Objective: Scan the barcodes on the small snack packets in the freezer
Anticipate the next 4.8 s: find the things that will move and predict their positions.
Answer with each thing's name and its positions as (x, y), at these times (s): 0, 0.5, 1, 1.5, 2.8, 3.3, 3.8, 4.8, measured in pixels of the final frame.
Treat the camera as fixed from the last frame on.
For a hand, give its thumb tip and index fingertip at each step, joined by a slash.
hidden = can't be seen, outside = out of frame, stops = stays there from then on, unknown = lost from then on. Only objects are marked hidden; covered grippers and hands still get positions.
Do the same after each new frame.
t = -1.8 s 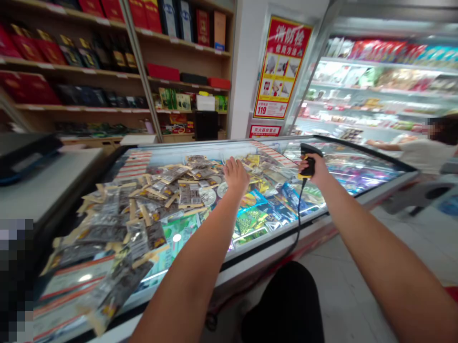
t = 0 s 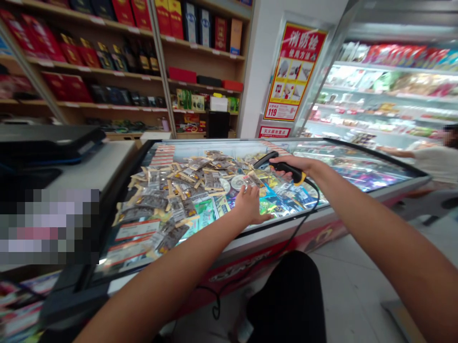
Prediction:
pile of small brown snack packets: (175, 193) (175, 193) (175, 193) (175, 193) (195, 184) (203, 192) (202, 194) (195, 194)
left hand: (273, 218)/(260, 191) (273, 217)/(261, 191) (246, 206)/(236, 195) (179, 241)/(176, 213) (167, 199)/(149, 188) (164, 196)/(150, 184) (172, 200)/(156, 186) (161, 149)/(171, 149)

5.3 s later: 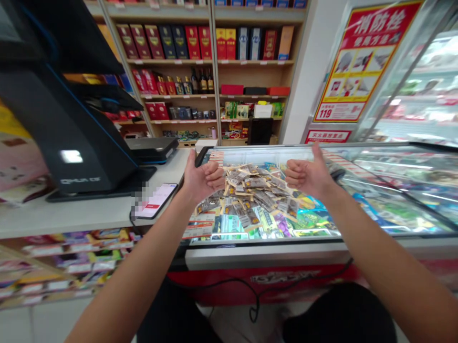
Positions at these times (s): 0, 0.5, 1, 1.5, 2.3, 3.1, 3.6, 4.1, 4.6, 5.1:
black and yellow barcode scanner: (338, 176) (338, 183) (255, 160) (226, 164) (250, 171) (263, 186) (255, 177) (252, 177) (259, 185) (260, 184)
small brown snack packet: hidden hidden hidden (266, 180) (282, 175) (286, 175) hidden hidden hidden hidden
small brown snack packet: hidden hidden hidden hidden hidden hidden (283, 181) (281, 181) (283, 171) (284, 172)
left hand: (196, 146)/(206, 175) (235, 184)/(230, 191) (262, 160)/(260, 169) (225, 157)/(232, 166) (243, 166)/(245, 177) (257, 197)/(252, 204) (251, 180)/(246, 193) (248, 179)/(243, 191) (254, 195)/(248, 203) (255, 196)/(248, 204)
right hand: (305, 151)/(299, 173) (331, 190)/(336, 195) (254, 179)/(256, 170) (262, 182)/(263, 180) (275, 188)/(277, 167) (277, 165)/(287, 167) unknown

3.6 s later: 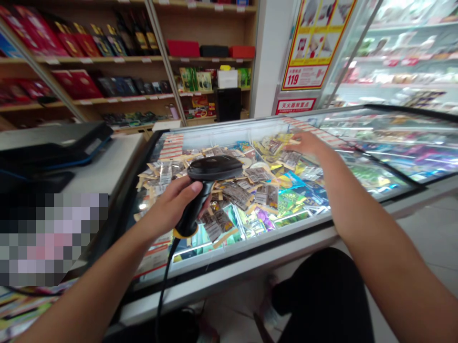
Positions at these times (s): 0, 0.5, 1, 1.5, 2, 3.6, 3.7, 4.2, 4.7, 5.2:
black and yellow barcode scanner: (204, 187) (202, 186) (219, 194) (220, 194) (221, 194) (220, 186) (220, 186) (211, 186) (211, 187) (226, 189)
small brown snack packet: (258, 174) (255, 176) (254, 164) (257, 164) (261, 163) (255, 162) (255, 162) hidden hidden hidden
small brown snack packet: hidden hidden hidden hidden hidden hidden hidden hidden (248, 181) (260, 164)
left hand: (207, 184)/(206, 200) (203, 182)/(202, 198) (218, 203)/(212, 214) (219, 204)/(212, 216) (219, 205)/(213, 214) (224, 190)/(221, 201) (225, 190)/(221, 201) (214, 180)/(214, 194) (217, 182)/(215, 196) (228, 201)/(222, 211)

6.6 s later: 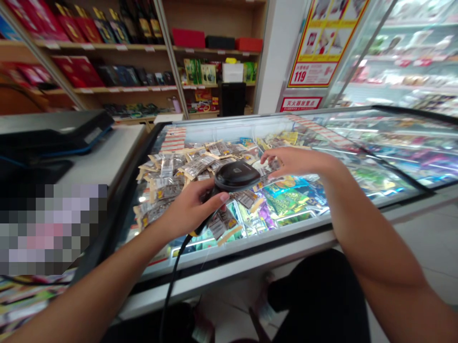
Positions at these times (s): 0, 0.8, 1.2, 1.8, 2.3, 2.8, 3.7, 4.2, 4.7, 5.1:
black and yellow barcode scanner: (228, 184) (227, 180) (228, 181) (228, 179) (228, 179) (226, 178) (214, 178) (217, 178) (228, 182) (224, 179)
small brown snack packet: (268, 170) (259, 161) (261, 161) (260, 161) (262, 158) (261, 162) hidden hidden hidden hidden
small brown snack packet: hidden hidden hidden hidden hidden hidden (252, 162) (262, 150) (261, 153) (290, 147)
left hand: (233, 195)/(224, 206) (231, 192)/(225, 205) (231, 194)/(225, 207) (229, 194)/(223, 202) (230, 194)/(225, 205) (226, 192)/(222, 203) (221, 178)/(217, 192) (221, 181)/(217, 197) (231, 195)/(222, 207) (228, 190)/(221, 200)
right hand: (269, 177)/(261, 165) (255, 155)/(249, 152) (256, 154)/(250, 152) (257, 153)/(250, 151) (258, 150)/(253, 150) (256, 150)/(250, 150) (248, 167)/(240, 156) (272, 139)/(280, 147) (272, 142)/(282, 148) (293, 129)/(306, 139)

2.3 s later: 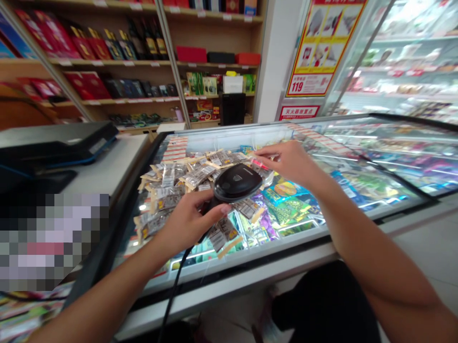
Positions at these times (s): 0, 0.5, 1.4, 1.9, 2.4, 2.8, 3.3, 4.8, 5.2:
black and yellow barcode scanner: (229, 190) (227, 188) (215, 189) (218, 189) (229, 193) (225, 190) (211, 190) (223, 185) (218, 186)
small brown snack packet: hidden hidden (253, 171) (263, 160) (261, 163) (290, 155) hidden hidden hidden
small brown snack packet: hidden hidden hidden hidden hidden hidden hidden (259, 163) (298, 156)
left hand: (231, 205)/(226, 216) (227, 203)/(223, 213) (222, 189)/(218, 203) (222, 193)/(218, 208) (232, 206)/(223, 218) (229, 201)/(222, 211) (214, 181)/(215, 196) (228, 199)/(220, 211) (225, 196)/(218, 204)
right hand: (258, 160)/(253, 159) (256, 160)/(251, 160) (249, 176)/(241, 165) (272, 148)/(280, 156) (272, 151)/(282, 157) (293, 139)/(305, 148) (268, 150)/(269, 151) (253, 163)/(254, 160) (295, 142)/(294, 139)

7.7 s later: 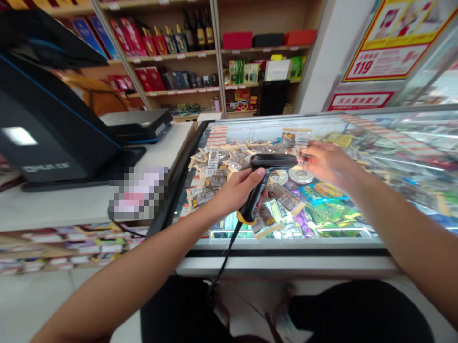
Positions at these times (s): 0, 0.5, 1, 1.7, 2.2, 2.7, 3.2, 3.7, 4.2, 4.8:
black and yellow barcode scanner: (263, 179) (262, 178) (265, 176) (267, 177) (264, 175) (256, 171) (260, 173) (263, 175) (263, 177) (259, 175)
small brown snack packet: hidden hidden hidden hidden hidden hidden (284, 175) (306, 149) (296, 151) (297, 151)
left hand: (270, 164)/(263, 186) (269, 166)/(264, 189) (272, 172)/(264, 188) (272, 171)/(266, 189) (267, 168)/(263, 186) (256, 157)/(258, 178) (259, 161)/(261, 178) (261, 164)/(262, 182) (262, 162)/(265, 188) (255, 155)/(264, 180)
right hand: (295, 150)/(301, 146) (300, 150)/(305, 144) (301, 151)/(303, 143) (296, 148)/(307, 145) (308, 143)/(312, 140) (294, 161)/(289, 154) (279, 183)/(278, 171) (305, 153)/(291, 148) (294, 155)/(285, 150) (299, 149)/(288, 145)

